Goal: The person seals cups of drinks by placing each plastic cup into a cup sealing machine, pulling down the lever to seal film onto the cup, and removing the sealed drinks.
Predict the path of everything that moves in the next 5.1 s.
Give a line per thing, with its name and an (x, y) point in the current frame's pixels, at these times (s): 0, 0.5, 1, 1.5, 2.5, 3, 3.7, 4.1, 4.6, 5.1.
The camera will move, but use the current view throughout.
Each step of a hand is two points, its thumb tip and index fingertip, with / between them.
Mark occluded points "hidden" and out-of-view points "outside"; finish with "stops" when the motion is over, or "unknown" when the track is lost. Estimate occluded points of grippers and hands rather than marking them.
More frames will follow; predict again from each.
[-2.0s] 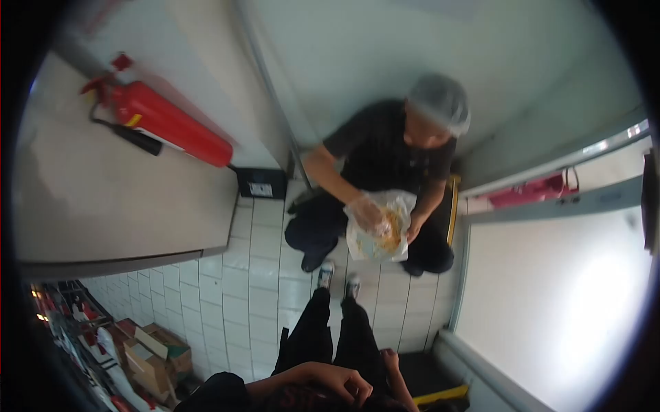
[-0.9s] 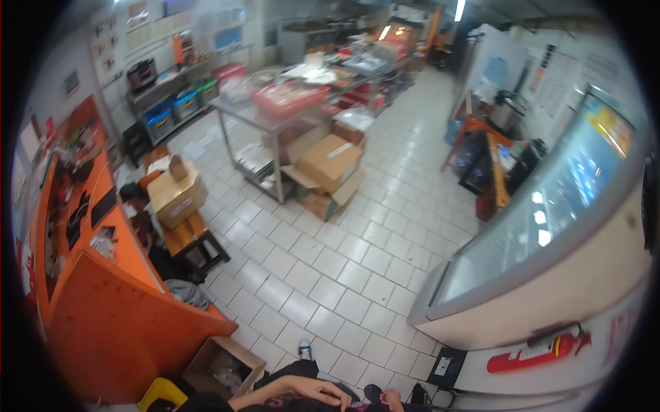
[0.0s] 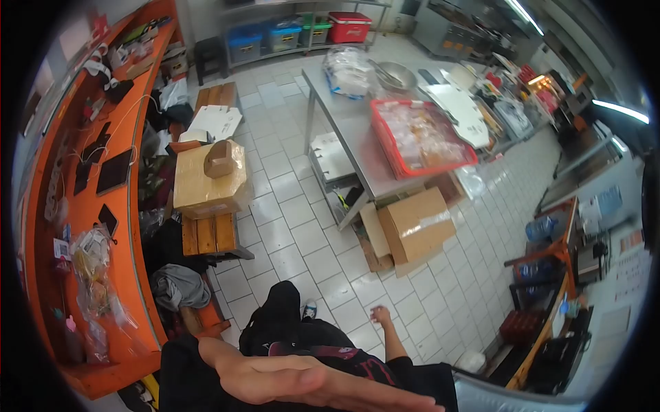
plastic cup of iced tea: hidden hidden hidden hidden hidden hidden hidden (317, 21) (328, 20) outside
left hand: (321, 358)/(390, 392) (232, 18)/(282, 15) outside outside outside (317, 4)/(317, 5) (324, 21)/(323, 17) (322, 18)/(319, 13) (332, 18)/(330, 16) outside
right hand: (373, 307)/(369, 309) (335, 203)/(336, 206) (290, 83)/(289, 84) (283, 54)/(283, 56) (312, 24)/(313, 26) (314, 35)/(319, 37) (314, 41)/(318, 43) (316, 41)/(320, 43) (327, 35)/(328, 38) (350, 13)/(353, 14)

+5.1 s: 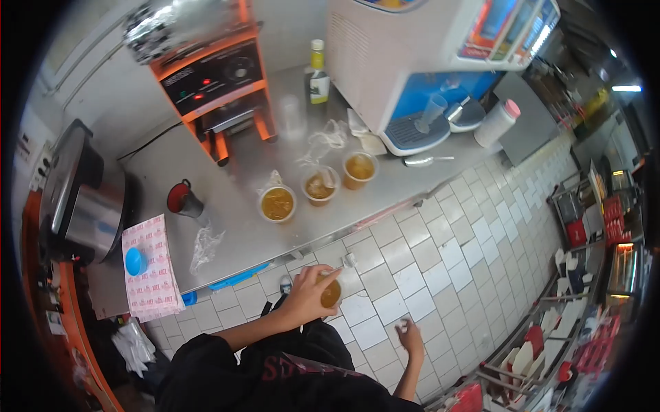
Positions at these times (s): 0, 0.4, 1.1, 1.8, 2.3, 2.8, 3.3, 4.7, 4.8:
plastic cup of iced tea: (328, 293) (234, 232) (230, 201) stops
clear plastic pouring cup: (432, 111) (432, 111) (431, 111) (445, 93) (444, 92) (444, 96) (453, 106) (349, 140) (384, 120)
left hand: (335, 310)/(340, 271) (239, 247)/(234, 208) (242, 213)/(235, 174) (237, 201)/(223, 175) unknown
right hand: (395, 327)/(403, 320) (329, 209)/(336, 178) (421, 108)/(438, 108) (440, 79)/(456, 76) (442, 81)/(459, 73) (443, 86)/(451, 79) (445, 103)/(456, 98) (358, 153)/(348, 127) (381, 131)/(387, 109)

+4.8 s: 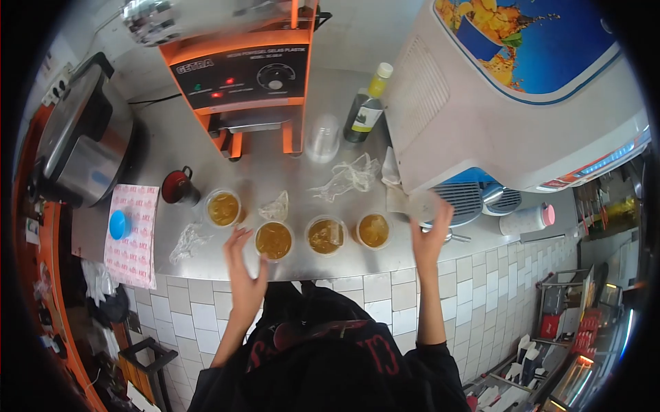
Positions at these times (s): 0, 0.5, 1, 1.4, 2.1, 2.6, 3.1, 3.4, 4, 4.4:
plastic cup of iced tea: (224, 209) (224, 209) (223, 210) (239, 203) (267, 152) (254, 141) (249, 150) stops
clear plastic pouring cup: (423, 206) (458, 196) stops
metal sliding cup tray: (256, 121) (256, 121) (256, 121) (256, 121) (257, 163) (256, 177) (250, 179) stops
roll of sealing film: (206, 18) (206, 18) (206, 18) (206, 18) (206, 18) (206, 18) (206, 18) outside (235, 7) outside
left hand: (266, 258)/(254, 232) (194, 222)/(183, 206) (153, 191)/(145, 177) (195, 169)/(203, 157) (246, 211)/(246, 209) (226, 219)/(230, 223) unknown
right hand: (414, 213)/(431, 194) (448, 223)/(470, 212) (213, 231)/(200, 185) (221, 221)/(221, 168) (227, 163)/(247, 101) (231, 153)/(237, 111) (234, 159)/(251, 121) (257, 206)/(272, 187) (233, 246)/(237, 233) (239, 228)/(245, 217)

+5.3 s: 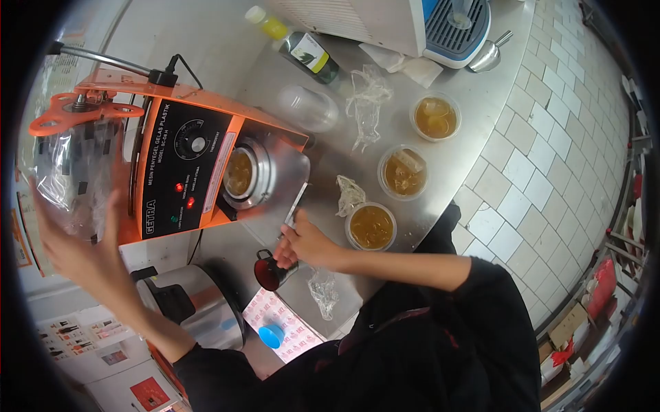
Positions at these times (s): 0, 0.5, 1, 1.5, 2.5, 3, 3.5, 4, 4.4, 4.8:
metal sliding cup tray: (273, 185) (245, 172) (246, 170) (234, 186) stops
metal lever with black grip: hidden hidden hidden hidden (112, 87) (90, 122) (89, 115) (86, 118) (71, 150) (61, 172)
roll of sealing film: (74, 180) (70, 196) (77, 176) (79, 164) (85, 162) stops
left hand: (101, 184)/(38, 180) (46, 222)/(31, 198) (87, 204)/(40, 174) unknown
right hand: (282, 224)/(286, 222) (245, 189)/(251, 183) (264, 193)/(268, 199) unknown

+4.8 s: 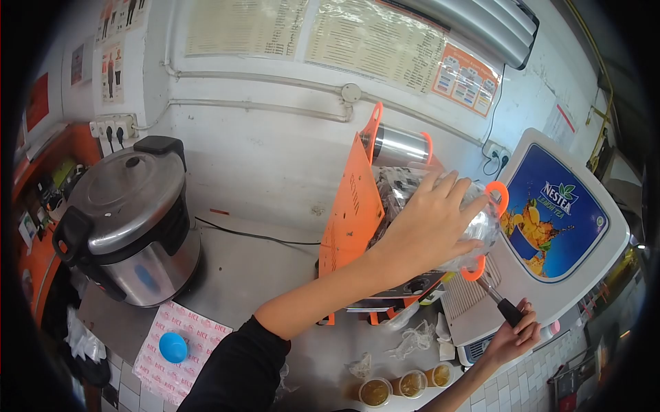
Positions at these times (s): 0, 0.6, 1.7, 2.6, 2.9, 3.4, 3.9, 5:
plastic cup of iced tea: hidden hidden hidden (370, 314) (371, 321) (370, 331) (373, 325) (303, 383)
metal sliding cup tray: (371, 306) (371, 306) (371, 306) (369, 337) (368, 343) stops
metal lever with black grip: (508, 310) (514, 292) (457, 141) (457, 141) (457, 141) (457, 141) (457, 141) hidden
left hand: (475, 243)/(484, 197) (476, 244)/(483, 195) (299, 380)/(303, 375) (322, 351)/(330, 348) (331, 345)/(341, 344) (336, 335)/(350, 337) (334, 326)/(347, 327) (253, 395)/(257, 391)
right hand: (537, 324)/(518, 343) (557, 299)/(533, 318) (366, 328)/(363, 323) (380, 365)/(374, 364) (384, 370)/(375, 372) (401, 362)/(399, 363) (365, 337)/(377, 302) (298, 397)/(292, 368)

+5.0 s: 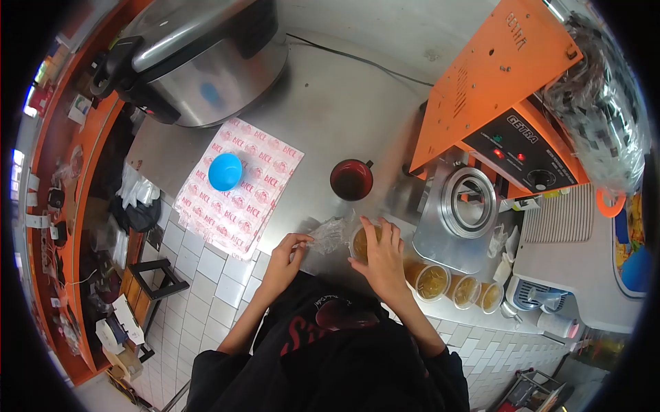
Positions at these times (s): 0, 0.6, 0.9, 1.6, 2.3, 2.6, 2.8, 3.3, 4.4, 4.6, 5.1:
plastic cup of iced tea: (430, 281) (430, 281) (430, 281) (432, 280) (432, 302) (487, 288) (500, 221) (476, 197) (472, 204) stops
roll of sealing film: (603, 113) (603, 113) (603, 113) (603, 113) (603, 113) (603, 113) (603, 113) (603, 113) (575, 106) (585, 132) (596, 121)
left hand: (303, 243)/(309, 240) (259, 338)/(258, 341) (262, 336)/(259, 338) (261, 317)/(256, 314) (273, 288)/(269, 278) (277, 283)/(274, 274) (279, 282)/(272, 272) (306, 251)/(296, 241) unknown
right hand: (354, 260)/(365, 220) (352, 260)/(363, 223) (352, 260)/(361, 223) (420, 298)/(443, 276) (426, 315)/(458, 292) (479, 310)/(517, 271) (494, 240)/(528, 211) (468, 209)/(498, 182) (443, 289)/(439, 296) (433, 274)/(427, 276) (431, 265)/(419, 259)

